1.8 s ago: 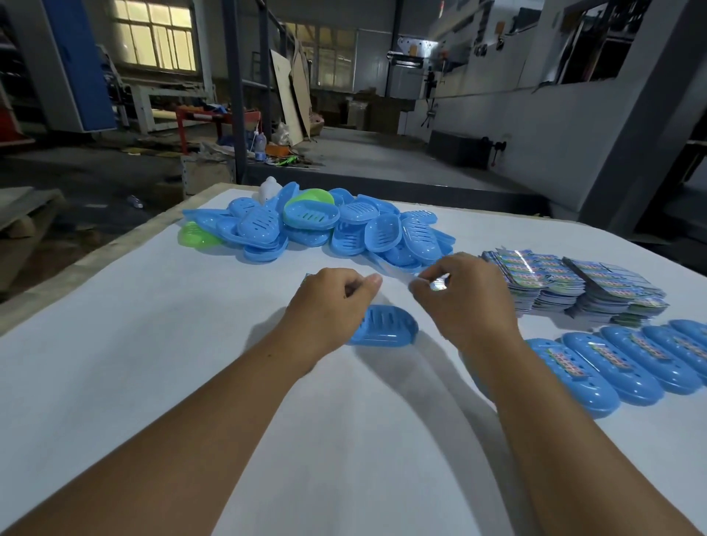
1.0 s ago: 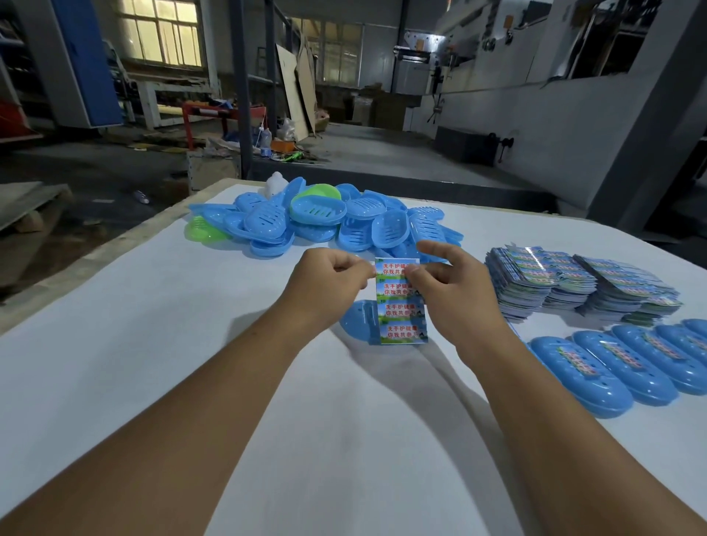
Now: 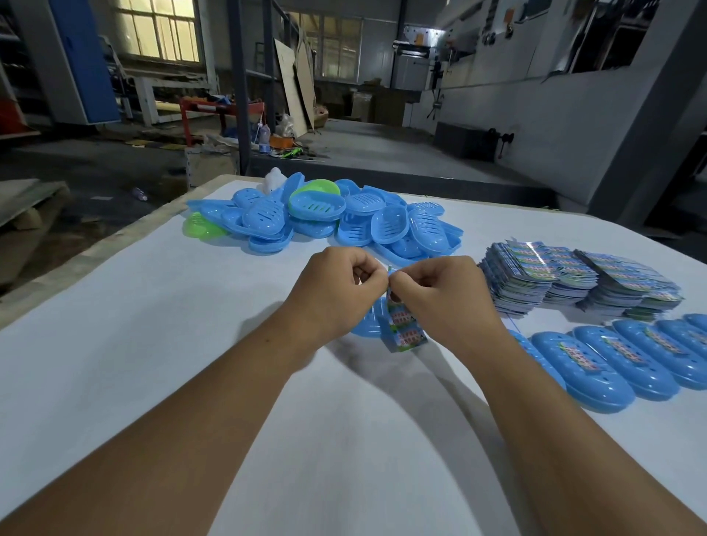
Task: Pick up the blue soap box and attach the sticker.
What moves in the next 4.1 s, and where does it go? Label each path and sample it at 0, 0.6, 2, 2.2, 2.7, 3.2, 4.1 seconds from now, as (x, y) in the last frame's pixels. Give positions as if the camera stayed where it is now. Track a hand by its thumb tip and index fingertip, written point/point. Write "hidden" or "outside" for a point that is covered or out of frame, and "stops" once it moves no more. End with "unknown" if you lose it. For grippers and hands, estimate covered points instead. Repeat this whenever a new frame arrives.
blue soap box: (374, 319) (374, 319) (374, 319) (374, 319) (374, 319) (374, 319) (390, 332)
colorful sticker sheet: (402, 315) (400, 311) hidden hidden (302, 322) stops
small colorful sticker: (391, 276) (390, 275) (392, 277) (393, 278) (394, 277) (384, 299) hidden
left hand: (382, 271)/(382, 283) (377, 267)/(376, 283) (391, 273)/(392, 288) (387, 274)/(387, 290) (385, 272)/(376, 288) (367, 296)/(362, 312) (375, 290)/(353, 299)
right hand: (398, 276)/(389, 290) (397, 270)/(397, 291) (399, 274)/(406, 292) (399, 275)/(404, 294) (409, 270)/(415, 288) (394, 292)/(410, 316) (391, 298)/(412, 319)

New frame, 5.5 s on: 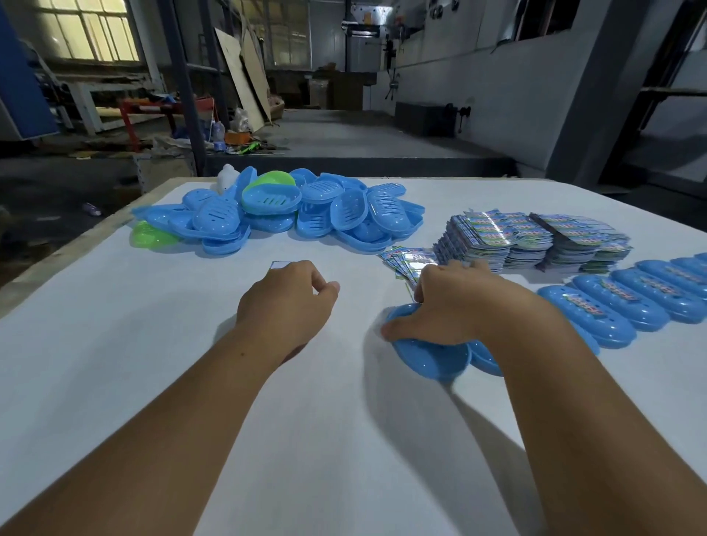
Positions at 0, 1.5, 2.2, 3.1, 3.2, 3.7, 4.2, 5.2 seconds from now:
blue soap box: (215, 217) (215, 217) (213, 223) (324, 286) (332, 294) (334, 301) stops
colorful sticker sheet: (250, 323) (250, 323) (250, 323) (250, 323) (250, 323) (252, 327) (255, 324) (321, 277)
small colorful sticker: hidden (272, 306) (272, 306) hidden hidden hidden hidden (333, 261)
small colorful sticker: hidden (271, 320) (271, 320) hidden hidden hidden hidden (337, 283)
left hand: (332, 280)/(318, 292) (223, 249)/(202, 221) (208, 233)/(206, 217) (285, 250)/(298, 260) (274, 259)/(269, 269) (298, 307)/(263, 270) (285, 306)/(270, 271) (310, 261)/(301, 239)
right hand: (379, 331)/(428, 315) (358, 291)/(357, 272) (355, 294)/(354, 277) (321, 307)/(320, 261) (331, 308)/(332, 268) (335, 314)/(334, 278) (333, 312)/(334, 275) (349, 249)/(352, 232)

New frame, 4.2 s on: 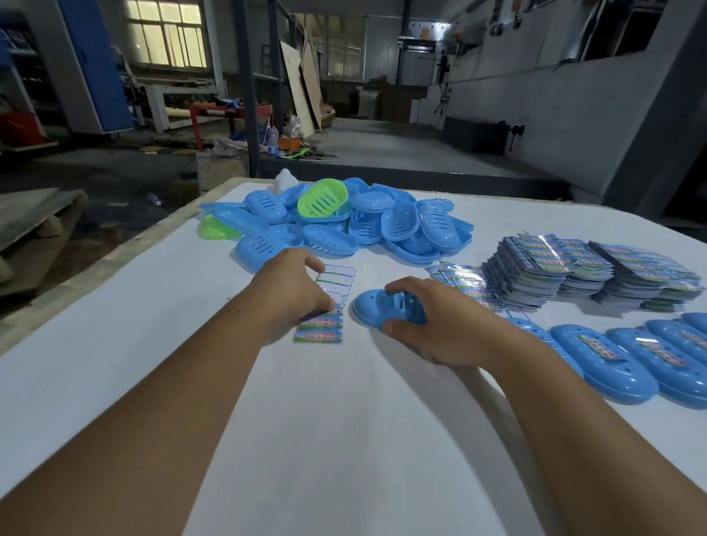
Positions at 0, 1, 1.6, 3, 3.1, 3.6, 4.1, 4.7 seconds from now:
colorful sticker sheet: (320, 320) (389, 284) (396, 285) (355, 294) (342, 300) (336, 325) stops
small colorful sticker: hidden (388, 270) (394, 269) (411, 284) (409, 283) (400, 278) (397, 275) (400, 269)
small colorful sticker: hidden (390, 292) (395, 294) (356, 301) (345, 306) hidden hidden hidden
left hand: (336, 308)/(325, 273) (367, 268)/(360, 246) (382, 262)/(362, 244) (337, 266)/(334, 255) (329, 268)/(321, 255) (365, 273)/(362, 282) (394, 270)/(398, 282) (389, 260)/(385, 268)
right hand: (383, 319)/(385, 283) (404, 260)/(409, 244) (392, 270)/(401, 281) (422, 285)/(415, 302) (421, 284)/(414, 302) (410, 277)/(418, 294) (402, 277)/(412, 294) (415, 270)/(418, 288)

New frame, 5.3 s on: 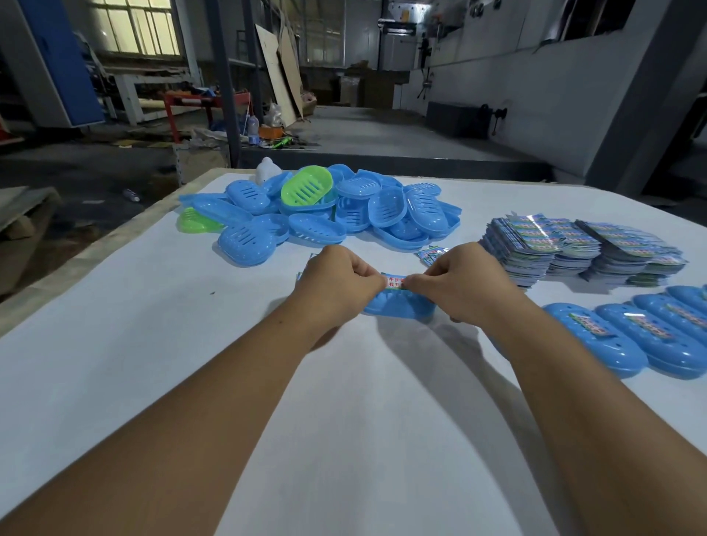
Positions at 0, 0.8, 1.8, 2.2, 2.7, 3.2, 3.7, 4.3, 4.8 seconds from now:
blue soap box: (397, 300) (399, 306) (411, 317) (495, 356) (531, 352) hidden hidden hidden hidden
blue soap box: (246, 243) (246, 243) (246, 243) (246, 243) (246, 243) (253, 242) (254, 222) (384, 280) (385, 298)
small colorful sticker: (393, 283) hidden (417, 303) hidden hidden hidden hidden hidden hidden
left hand: (381, 278)/(378, 289) (387, 272)/(366, 279) (358, 265)/(348, 256) (357, 271)/(350, 260) (347, 269)/(345, 273) (287, 258)/(257, 233) (273, 229)/(249, 216) (381, 254)/(381, 262) (322, 278)/(308, 262)
right hand: (407, 278)/(430, 296) (401, 274)/(428, 281) (387, 332)/(393, 289) (431, 341)/(461, 312) (453, 323)/(461, 286) (392, 301)/(397, 286) (392, 295)/(396, 282) (381, 260)/(382, 233) (389, 317)/(382, 284)

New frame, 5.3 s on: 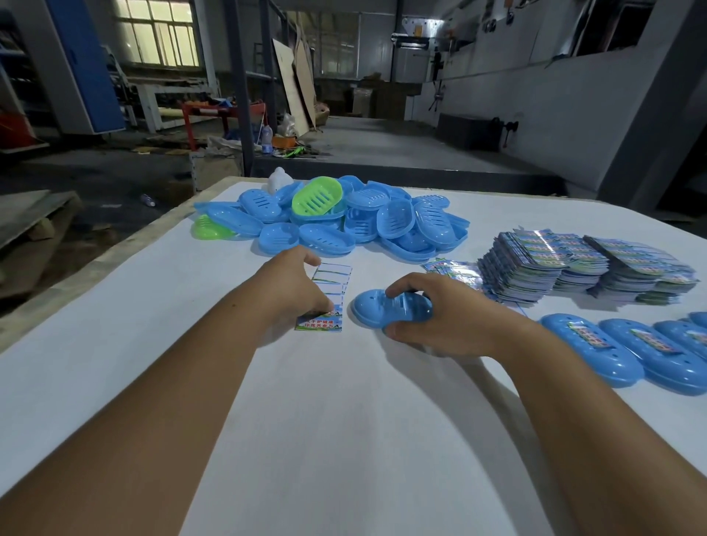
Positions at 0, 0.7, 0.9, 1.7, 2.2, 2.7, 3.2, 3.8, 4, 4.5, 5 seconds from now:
colorful sticker sheet: (323, 312) (357, 285) (375, 274) (392, 264) (395, 272) (389, 264) (346, 271) hidden hidden hidden hidden
small colorful sticker: hidden (356, 294) (373, 282) (391, 273) (391, 278) (403, 277) (404, 276) (398, 276) (400, 271) (392, 264) (399, 271)
left hand: (335, 310)/(323, 263) (357, 250)/(348, 230) (363, 243)/(355, 229) (374, 268)/(360, 244) (383, 273)/(372, 255) (364, 263)/(363, 256) (316, 263)/(324, 261) (388, 263)/(383, 275) (398, 273)/(397, 287) (388, 272)/(383, 280) (389, 279)/(385, 288)
right hand: (385, 329)/(387, 294) (376, 280)/(381, 262) (385, 275)/(384, 262) (400, 268)/(414, 261) (394, 278)/(396, 298) (412, 273)/(416, 294) (424, 279)/(434, 295) (409, 276)/(421, 296) (403, 272)/(416, 296) (407, 279)/(382, 285) (418, 268)/(420, 286)

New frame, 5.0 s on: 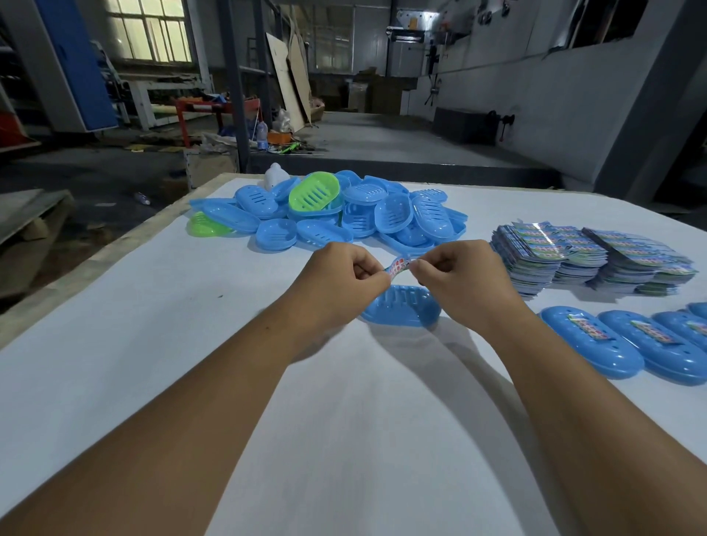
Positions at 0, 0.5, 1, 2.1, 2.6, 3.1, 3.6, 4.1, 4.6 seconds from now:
blue soap box: (399, 306) (399, 306) (399, 306) (406, 315) (399, 310) (400, 309) (493, 365) (532, 363) hidden
small colorful sticker: (398, 265) (402, 278) (399, 293) hidden (397, 294) (407, 306) hidden hidden hidden
left hand: (388, 274)/(384, 283) (395, 274)/(378, 289) (391, 286)/(371, 308) (389, 277)/(366, 278) (393, 276)/(365, 276) (363, 259)/(348, 273) (365, 267)/(350, 277) (363, 271)/(350, 280) (285, 250)/(279, 233)
right hand: (417, 262)/(419, 280) (414, 273)/(436, 294) (406, 287)/(433, 308) (404, 287)/(426, 306) (397, 282)/(426, 274) (387, 315)/(372, 279) (450, 336)/(467, 322) (492, 309)/(467, 297) (402, 296)/(388, 289)

